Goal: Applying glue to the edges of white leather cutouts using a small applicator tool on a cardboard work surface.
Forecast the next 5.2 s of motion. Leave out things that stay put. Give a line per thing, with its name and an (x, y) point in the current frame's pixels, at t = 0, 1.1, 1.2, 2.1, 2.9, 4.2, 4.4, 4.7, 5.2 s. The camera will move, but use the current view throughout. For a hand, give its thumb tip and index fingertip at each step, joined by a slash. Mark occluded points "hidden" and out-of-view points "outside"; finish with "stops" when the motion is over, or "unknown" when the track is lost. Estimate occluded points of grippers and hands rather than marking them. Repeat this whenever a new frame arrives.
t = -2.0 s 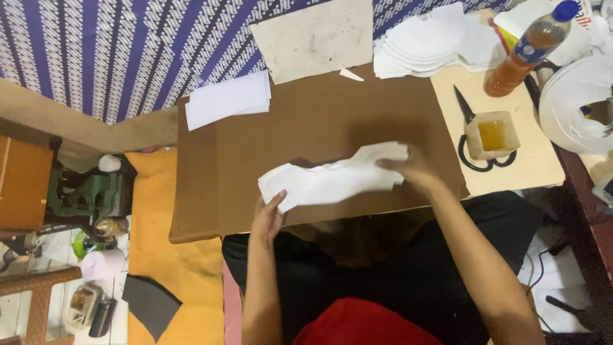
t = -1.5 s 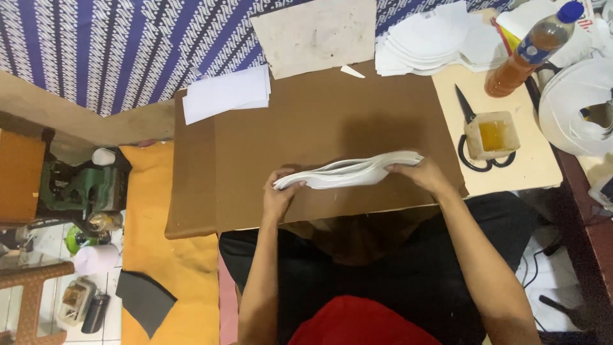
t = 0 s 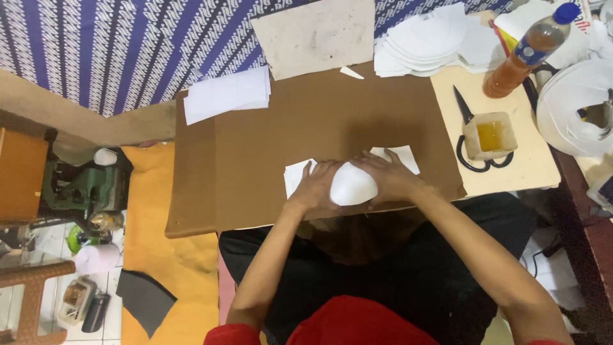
left hand: (342, 213)/(344, 164) (305, 184)/(280, 178) (305, 184)/(283, 178) (323, 185)/(313, 167) (318, 187)/(290, 154) (313, 185)/(290, 167) (313, 187)/(284, 171) (311, 185)/(286, 171) (327, 212)/(338, 202)
right hand: (367, 213)/(352, 164) (388, 178)/(395, 146) (386, 177)/(394, 145) (381, 182)/(382, 163) (383, 180)/(406, 138) (389, 180)/(399, 149) (390, 180)/(400, 148) (391, 180)/(398, 152) (393, 180)/(404, 153)

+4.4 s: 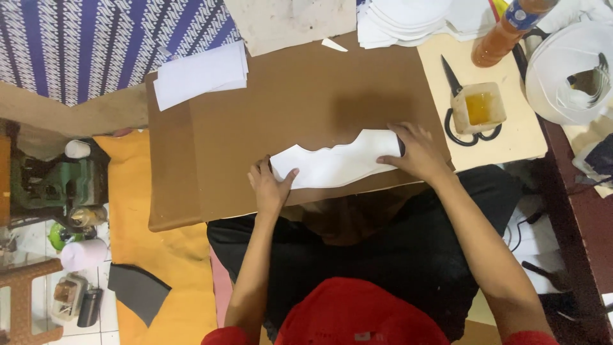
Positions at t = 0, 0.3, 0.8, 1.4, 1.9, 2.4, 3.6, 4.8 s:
stack of U-shaped white cutouts: (404, 15) (404, 15) (404, 15) (404, 15) (404, 15) (407, 4) (353, 74) (414, 81)
left hand: (299, 171)/(267, 156) (297, 169)/(269, 156) (314, 196)/(325, 186) (282, 173)/(279, 174) (285, 176)/(264, 166) (289, 173)/(265, 161) (322, 109)/(318, 89) (369, 171)/(357, 138)
right hand: (377, 160)/(387, 125) (378, 159)/(385, 129) (380, 159)/(391, 131) (380, 160)/(388, 147) (375, 163)/(384, 130) (438, 10)/(447, 20) (372, 87)/(391, 63) (417, 84)/(442, 77)

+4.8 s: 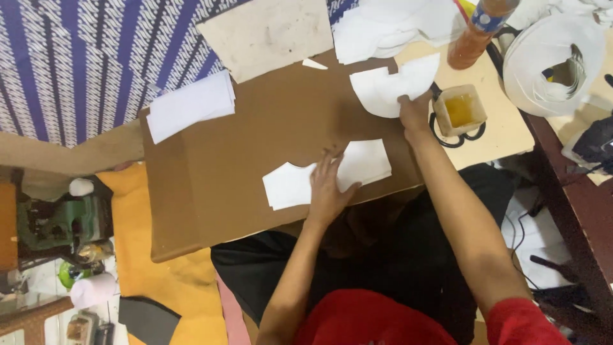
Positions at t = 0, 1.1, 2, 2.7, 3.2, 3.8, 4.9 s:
left hand: (359, 184)/(343, 153) (361, 190)/(347, 155) (370, 168)/(370, 152) (376, 169)/(375, 153) stops
right hand: (398, 93)/(423, 83) (455, 129)/(463, 117) (464, 125)/(468, 126) (470, 138)/(483, 144) (394, 149)/(383, 142) (393, 150)/(383, 146) (407, 172)/(389, 167)

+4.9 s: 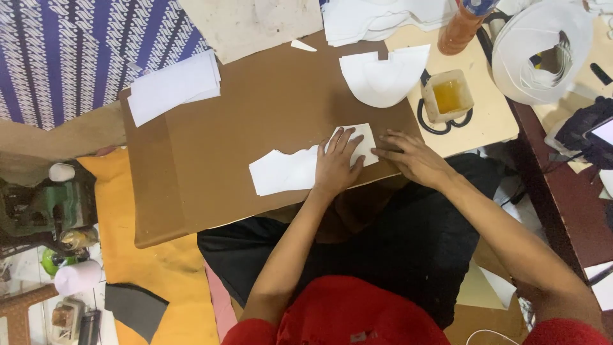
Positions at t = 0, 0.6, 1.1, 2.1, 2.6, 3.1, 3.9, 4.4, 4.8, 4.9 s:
stack of long white leather cutouts: (312, 165) (312, 164) (314, 164) (306, 164) (291, 144) (311, 144) (309, 158) stops
left hand: (361, 157)/(362, 138) (359, 153)/(362, 137) (301, 152)/(310, 145) (275, 168)/(263, 176) (290, 150)/(274, 135) (287, 164)/(285, 154) (367, 168)/(356, 126) (371, 162)/(361, 133) stops
right hand: (392, 161)/(375, 156) (395, 164)/(377, 161) (351, 126)/(351, 109) (290, 161)/(285, 128) (246, 136)/(233, 71) (353, 118)/(378, 90) (422, 114)/(434, 89) (453, 97)/(453, 91) (457, 120)/(466, 111) (457, 119)/(471, 104)

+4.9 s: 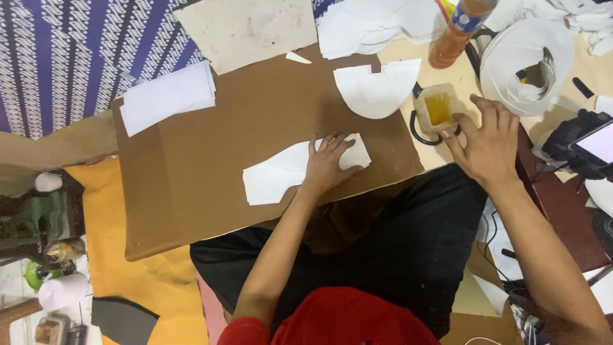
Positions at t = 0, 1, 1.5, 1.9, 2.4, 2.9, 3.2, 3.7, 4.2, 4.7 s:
left hand: (361, 168)/(353, 142) (360, 167)/(353, 141) (360, 167)/(354, 141) (359, 169)/(354, 141) (361, 168)/(355, 141) (296, 161)/(288, 142) (285, 166)/(277, 148) (282, 170)/(270, 156) (278, 170)/(272, 165) (264, 169)/(263, 164)
right hand: (445, 130)/(458, 116) (371, 143)/(359, 139) (376, 155)/(363, 148) (380, 166)/(367, 159) (384, 173)/(373, 165) (375, 162)/(378, 148) (332, 149)/(331, 133) (331, 148)/(332, 134) (333, 149)/(328, 130) (335, 147)/(334, 136)

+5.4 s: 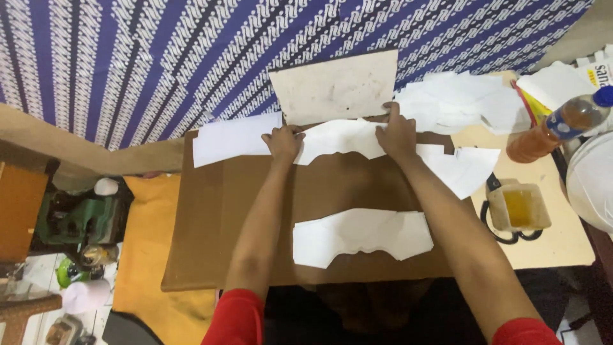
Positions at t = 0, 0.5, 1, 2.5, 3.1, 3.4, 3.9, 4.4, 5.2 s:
left hand: (302, 136)/(300, 134) (344, 179)/(345, 173) (383, 251)/(379, 208) (411, 256)/(399, 221) (407, 251)/(401, 226) (408, 250)/(400, 226) (407, 251)/(400, 227) (407, 250)/(401, 226) (387, 211)/(387, 206)
right hand: (379, 128)/(385, 108) (382, 158)/(386, 135) (485, 216)/(508, 207) (531, 237)/(564, 222) (424, 223)/(415, 213) (423, 224)/(414, 216) (428, 229)/(416, 224) (433, 246)/(420, 237) (449, 252)/(435, 236)

